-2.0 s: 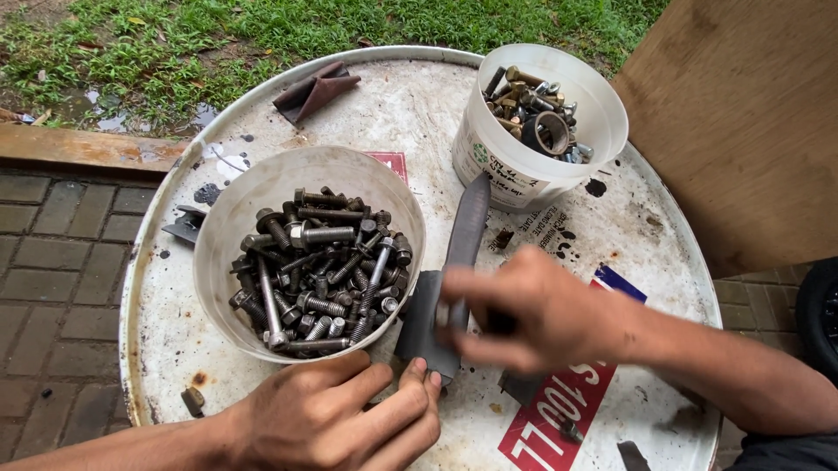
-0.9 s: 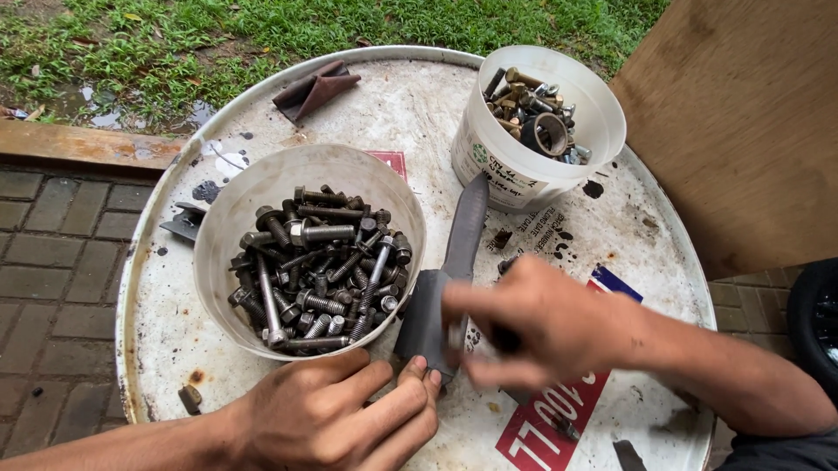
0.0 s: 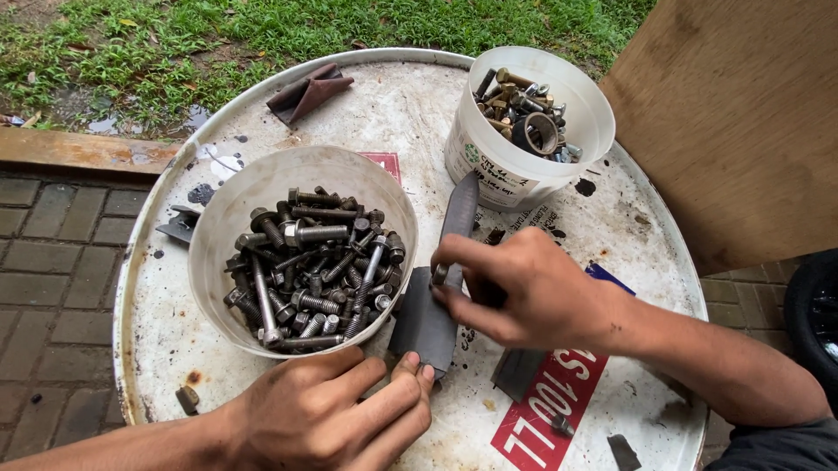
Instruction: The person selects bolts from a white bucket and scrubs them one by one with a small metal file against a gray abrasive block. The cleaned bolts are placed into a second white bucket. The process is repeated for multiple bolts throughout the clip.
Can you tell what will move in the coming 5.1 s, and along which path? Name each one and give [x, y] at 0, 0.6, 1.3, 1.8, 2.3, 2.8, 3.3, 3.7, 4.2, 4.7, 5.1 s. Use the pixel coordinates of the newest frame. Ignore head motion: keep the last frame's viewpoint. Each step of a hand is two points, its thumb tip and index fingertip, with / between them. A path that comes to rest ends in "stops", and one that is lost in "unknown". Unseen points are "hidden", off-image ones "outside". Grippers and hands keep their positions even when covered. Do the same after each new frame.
dark steel hex bolt: [439, 276] [441, 267] [432, 298] [431, 331] [432, 355] [442, 320] [451, 291] [447, 356] [471, 249] [466, 275] [471, 292]
left hand: [421, 393]/[418, 379] [425, 391]/[416, 379] [423, 397]/[416, 379] [417, 403]/[413, 387] [414, 401]/[413, 386] [422, 389]/[410, 389] [423, 397]/[416, 382] [415, 399]/[414, 384] [421, 412]/[406, 398] [423, 406]/[405, 396] [422, 395]/[409, 391]
right hand: [436, 293]/[423, 278] [436, 303]/[437, 306] [433, 315]/[434, 316] [431, 348]/[430, 351] [440, 370]/[449, 360] [445, 333]/[451, 335] [451, 303]/[467, 304] [459, 371]/[463, 374] [480, 265]/[482, 244] [477, 292]/[480, 263] [459, 309]/[449, 297]

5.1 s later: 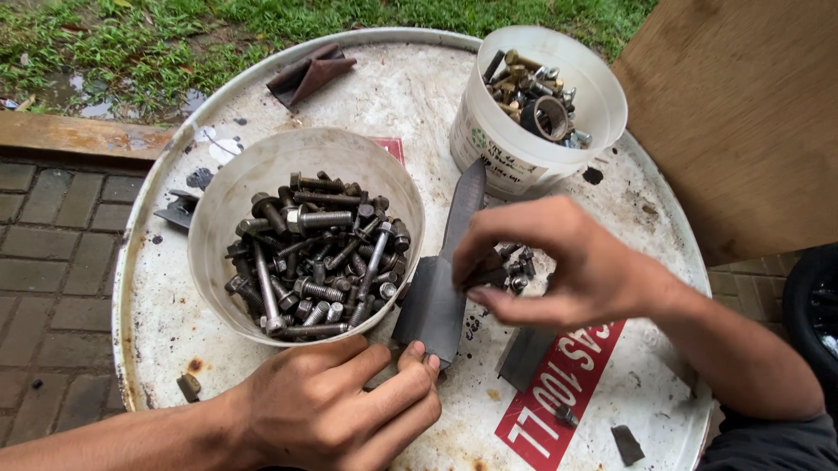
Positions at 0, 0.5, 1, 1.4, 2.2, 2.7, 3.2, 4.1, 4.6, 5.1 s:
dark steel hex bolt: [479, 281] [458, 296] [438, 306] [444, 270] [445, 290] [446, 290] [450, 288] [444, 293] [435, 301] [442, 252]
right hand: [467, 299]/[457, 287] [445, 310]/[432, 291] [442, 321]/[420, 293] [440, 291]/[433, 259] [439, 307]/[429, 281] [438, 305]/[429, 279] [446, 302]/[451, 284] [441, 305]/[442, 289] [441, 315]/[431, 305] [441, 272]/[442, 265]

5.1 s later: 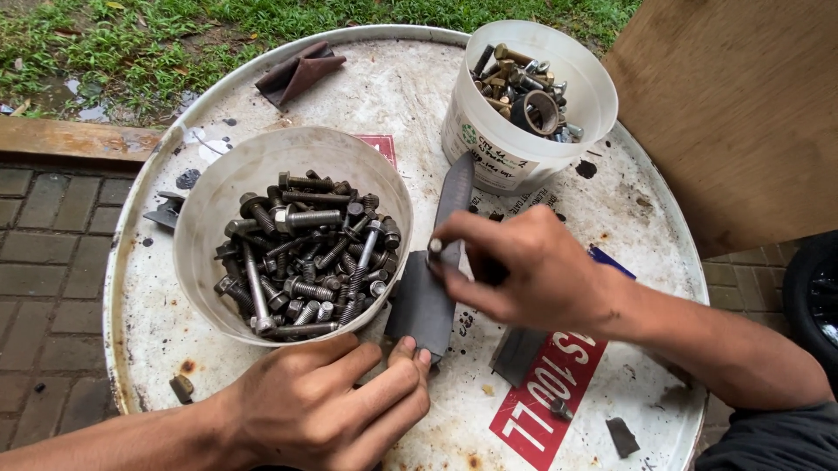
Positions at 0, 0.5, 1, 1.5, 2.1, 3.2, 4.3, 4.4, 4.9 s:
dark steel hex bolt: [435, 250] [436, 310] [454, 269] [454, 275] [455, 279] [466, 318] [445, 283] [446, 265] [445, 289]
left hand: [421, 391]/[413, 371] [420, 393]/[400, 391] [415, 382]/[405, 384] [415, 384]/[425, 364] [406, 396]/[444, 352] [405, 399]/[444, 350] [414, 387]/[439, 348] [404, 396]/[439, 346] [411, 395]/[438, 346]
right hand: [434, 270]/[435, 263] [440, 330]/[431, 321] [445, 285]/[449, 272] [447, 289]/[448, 276] [447, 293]/[451, 279] [459, 332]/[445, 313] [441, 294]/[442, 280] [450, 277]/[437, 268] [440, 301]/[436, 291]

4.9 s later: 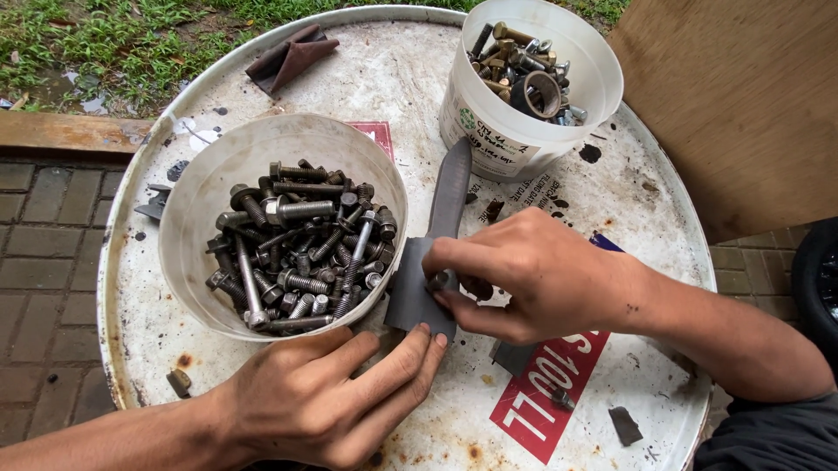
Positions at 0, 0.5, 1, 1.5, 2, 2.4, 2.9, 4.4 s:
dark steel hex bolt: [441, 281] [443, 256] [446, 258] [443, 302] [435, 274] [430, 311] [440, 260] [430, 310]
right hand: [437, 294]/[432, 284] [442, 268]/[434, 258] [447, 275]/[438, 273] [444, 317]/[433, 302] [440, 283]/[428, 278] [433, 328]/[421, 310] [444, 276]/[441, 275] [438, 320]/[418, 311]

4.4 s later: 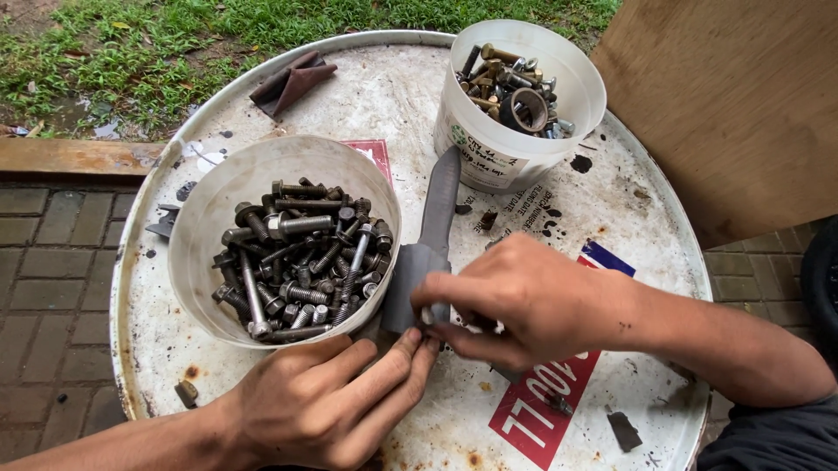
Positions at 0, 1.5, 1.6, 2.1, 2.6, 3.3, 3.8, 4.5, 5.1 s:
dark steel hex bolt: [428, 317] [441, 271] [441, 283] [443, 266] [441, 285] [441, 278] [437, 272] hidden hidden
right hand: [436, 326]/[417, 318] [442, 289]/[437, 286] [441, 296]/[442, 297] [441, 281]/[439, 265] [445, 295]/[437, 293] [442, 288]/[439, 289] [440, 282]/[437, 272] [432, 307]/[446, 304] [439, 308]/[446, 306]

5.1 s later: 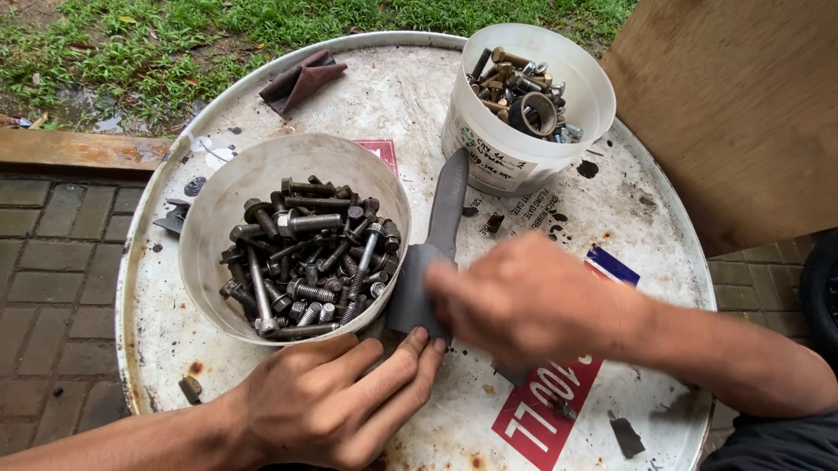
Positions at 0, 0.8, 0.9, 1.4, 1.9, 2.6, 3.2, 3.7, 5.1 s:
dark steel hex bolt: hidden hidden hidden hidden hidden hidden hidden [482, 247] [519, 218]
left hand: [405, 388]/[437, 345] [412, 380]/[432, 345] [409, 384]/[429, 349] [424, 370]/[430, 347] [422, 374]/[429, 347] [418, 377]/[432, 347] [423, 368]/[434, 345] [420, 376]/[431, 349] [423, 377]/[436, 350]
right hand: [446, 310]/[452, 308] [440, 272]/[449, 261] [436, 334]/[422, 306] [432, 286]/[443, 273] [436, 289]/[448, 274] [433, 292]/[448, 283] [436, 280]/[450, 266] [471, 265]/[476, 280] [508, 180]/[520, 235]

